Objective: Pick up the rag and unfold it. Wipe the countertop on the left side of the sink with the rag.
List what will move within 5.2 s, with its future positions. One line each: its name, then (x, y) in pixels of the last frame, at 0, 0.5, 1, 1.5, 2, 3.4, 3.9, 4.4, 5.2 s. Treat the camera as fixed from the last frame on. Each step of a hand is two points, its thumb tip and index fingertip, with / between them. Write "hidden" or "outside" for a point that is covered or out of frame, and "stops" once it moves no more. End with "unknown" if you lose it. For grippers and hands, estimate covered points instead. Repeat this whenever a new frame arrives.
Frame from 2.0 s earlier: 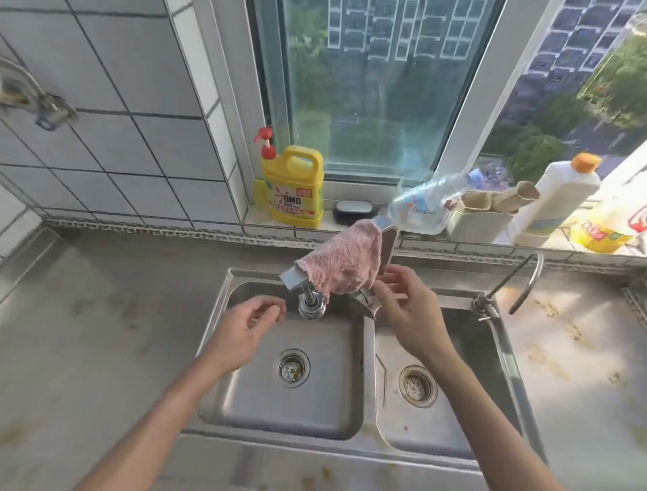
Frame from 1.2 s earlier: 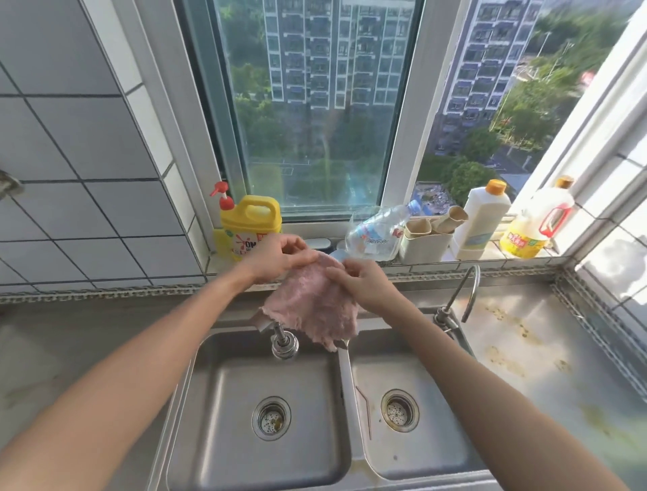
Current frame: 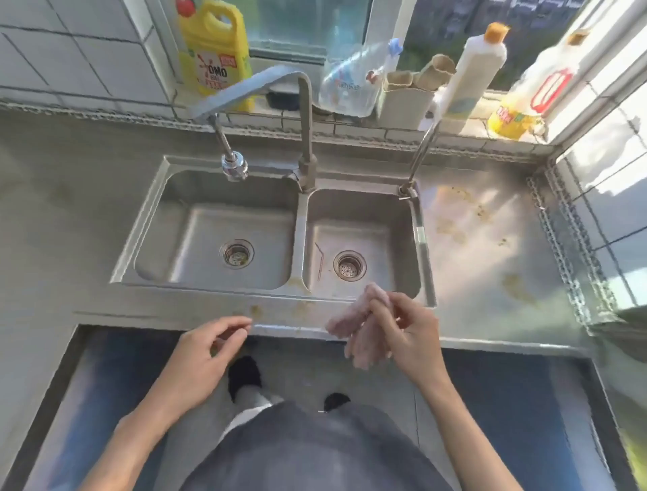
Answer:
pink and green rag: (364, 326) (367, 439) outside outside outside outside outside outside outside
left hand: (244, 337)/(255, 329) outside outside outside outside outside outside outside outside
right hand: (373, 299)/(370, 311) (355, 393)/(355, 425) outside outside outside outside outside outside outside

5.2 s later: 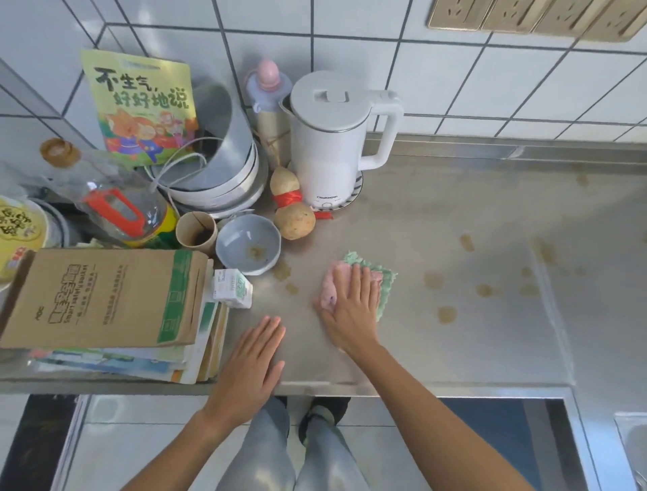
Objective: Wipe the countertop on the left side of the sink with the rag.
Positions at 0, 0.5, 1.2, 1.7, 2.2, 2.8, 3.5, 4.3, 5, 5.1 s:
pink and green rag: (356, 286) (348, 309) (352, 286) (318, 297) (329, 323) (346, 359) (403, 338) (383, 316) (392, 341) (420, 357)
left hand: (280, 358)/(279, 324) (261, 364)/(258, 329) (261, 367)/(274, 339) (262, 366)/(273, 339) (261, 365)/(272, 338) (268, 366)/(270, 338) (322, 308)/(315, 282) (320, 308)/(316, 282) (358, 266)/(362, 245) (364, 257)/(366, 235)
right hand: (323, 298)/(344, 267) (326, 336)/(332, 297) (322, 294)/(342, 268) (306, 316)/(303, 287) (320, 346)/(316, 315) (331, 385)/(330, 349) (380, 349)/(388, 318) (356, 328)/(365, 298) (367, 360)/(373, 327) (398, 377)/(404, 342)

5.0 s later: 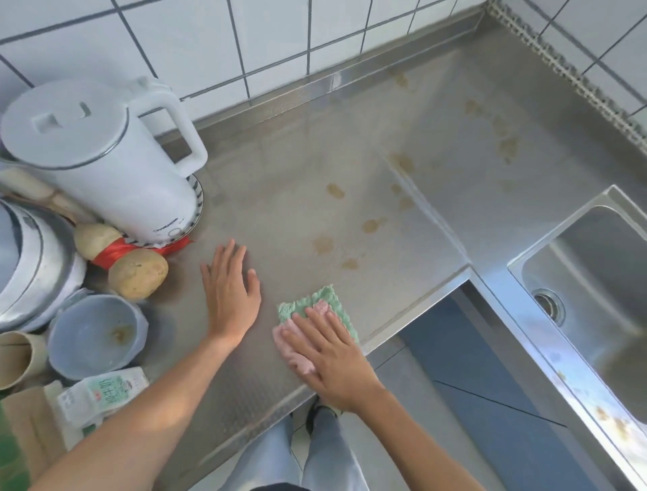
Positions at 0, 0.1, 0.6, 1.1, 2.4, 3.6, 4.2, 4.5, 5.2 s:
pink and green rag: (313, 326) (344, 324) (324, 279) (318, 229) (357, 239) (395, 190) (366, 176) (343, 211) (345, 213)
left hand: (246, 273)/(239, 250) (247, 260)/(237, 238) (252, 247)/(237, 223) (252, 247)/(238, 223) (277, 214)/(261, 195) stops
right hand: (299, 360)/(289, 324) (335, 355)/(325, 320) (303, 304)/(303, 271) (293, 243)/(300, 216) (331, 249)/(339, 219) (371, 200)/(377, 177) (344, 189)/(347, 163) (327, 234)/(323, 205) (327, 233)/(324, 208)

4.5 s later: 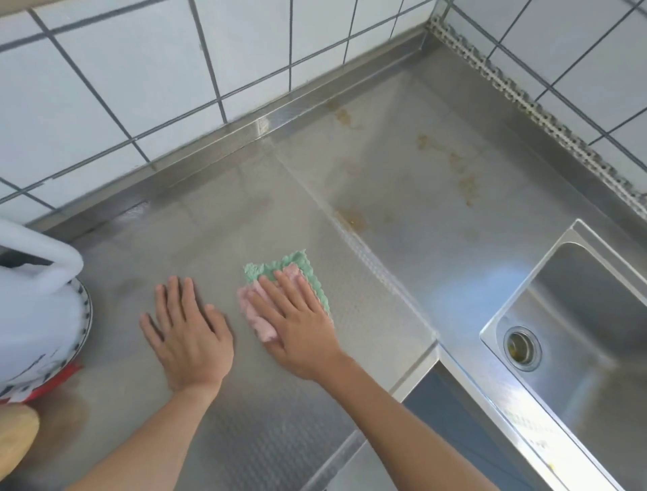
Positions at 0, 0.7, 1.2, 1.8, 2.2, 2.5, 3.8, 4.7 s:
pink and green rag: (283, 294) (284, 301) (213, 216) (329, 274) (420, 270) (367, 231) (335, 196) (475, 272)
left hand: (204, 310)/(181, 285) (204, 311)/(181, 285) (205, 311)/(182, 285) (216, 305)/(197, 281) (280, 247)/(261, 223) (280, 245)/(260, 222) (282, 243)/(260, 224) (361, 227)/(343, 205)
right hand: (265, 329)/(258, 290) (264, 332)/(259, 296) (191, 236)/(184, 210) (299, 290)/(303, 259) (403, 287)/(398, 258) (343, 244)/(343, 218) (315, 214)/(311, 189) (458, 284)/(457, 260)

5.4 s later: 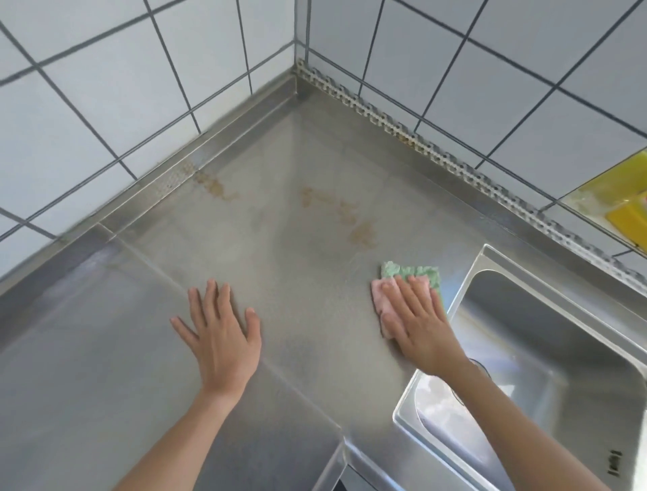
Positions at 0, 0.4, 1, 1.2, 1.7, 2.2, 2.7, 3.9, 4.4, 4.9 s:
pink and green rag: (407, 297) (358, 295) (343, 231) (364, 258) (320, 210) (343, 175) (342, 227) (238, 208) (208, 220) (366, 198)
left hand: (244, 313)/(222, 294) (236, 281)/(206, 269) (235, 284)/(204, 273) (237, 283)/(204, 272) (237, 283)/(203, 273) (236, 281)/(204, 272) (235, 286)/(206, 278) (186, 263)/(151, 250) (185, 263)/(154, 250) (244, 223)/(228, 208)
right hand: (392, 313)/(389, 286) (337, 321)/(336, 288) (319, 249)/(322, 224) (354, 288)/(344, 260) (298, 228)/(299, 204) (318, 180)/(326, 162) (329, 244)/(322, 222) (233, 233)/(218, 217) (197, 246)/(180, 229) (347, 206)/(347, 187)

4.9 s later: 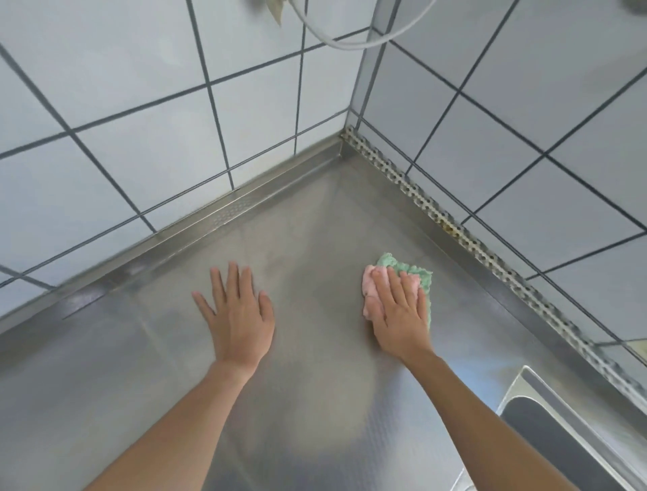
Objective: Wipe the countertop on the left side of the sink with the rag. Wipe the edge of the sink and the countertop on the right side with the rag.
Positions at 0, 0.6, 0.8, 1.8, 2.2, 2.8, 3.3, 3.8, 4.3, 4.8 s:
pink and green rag: (397, 290) (321, 194) (340, 237) (479, 338) (405, 417) (432, 377) (434, 455) outside outside outside
left hand: (260, 296)/(246, 273) (270, 287)/(251, 266) (271, 286)/(251, 265) (306, 361)/(297, 329) (317, 430)/(307, 386) (311, 438)/(298, 392) outside/(303, 447) outside outside outside
right hand: (375, 296)/(378, 270) (296, 201)/(299, 178) (321, 255)/(315, 229) (455, 345)/(458, 316) (380, 456)/(376, 410) (401, 388)/(401, 353) (405, 471)/(408, 426) outside outside outside

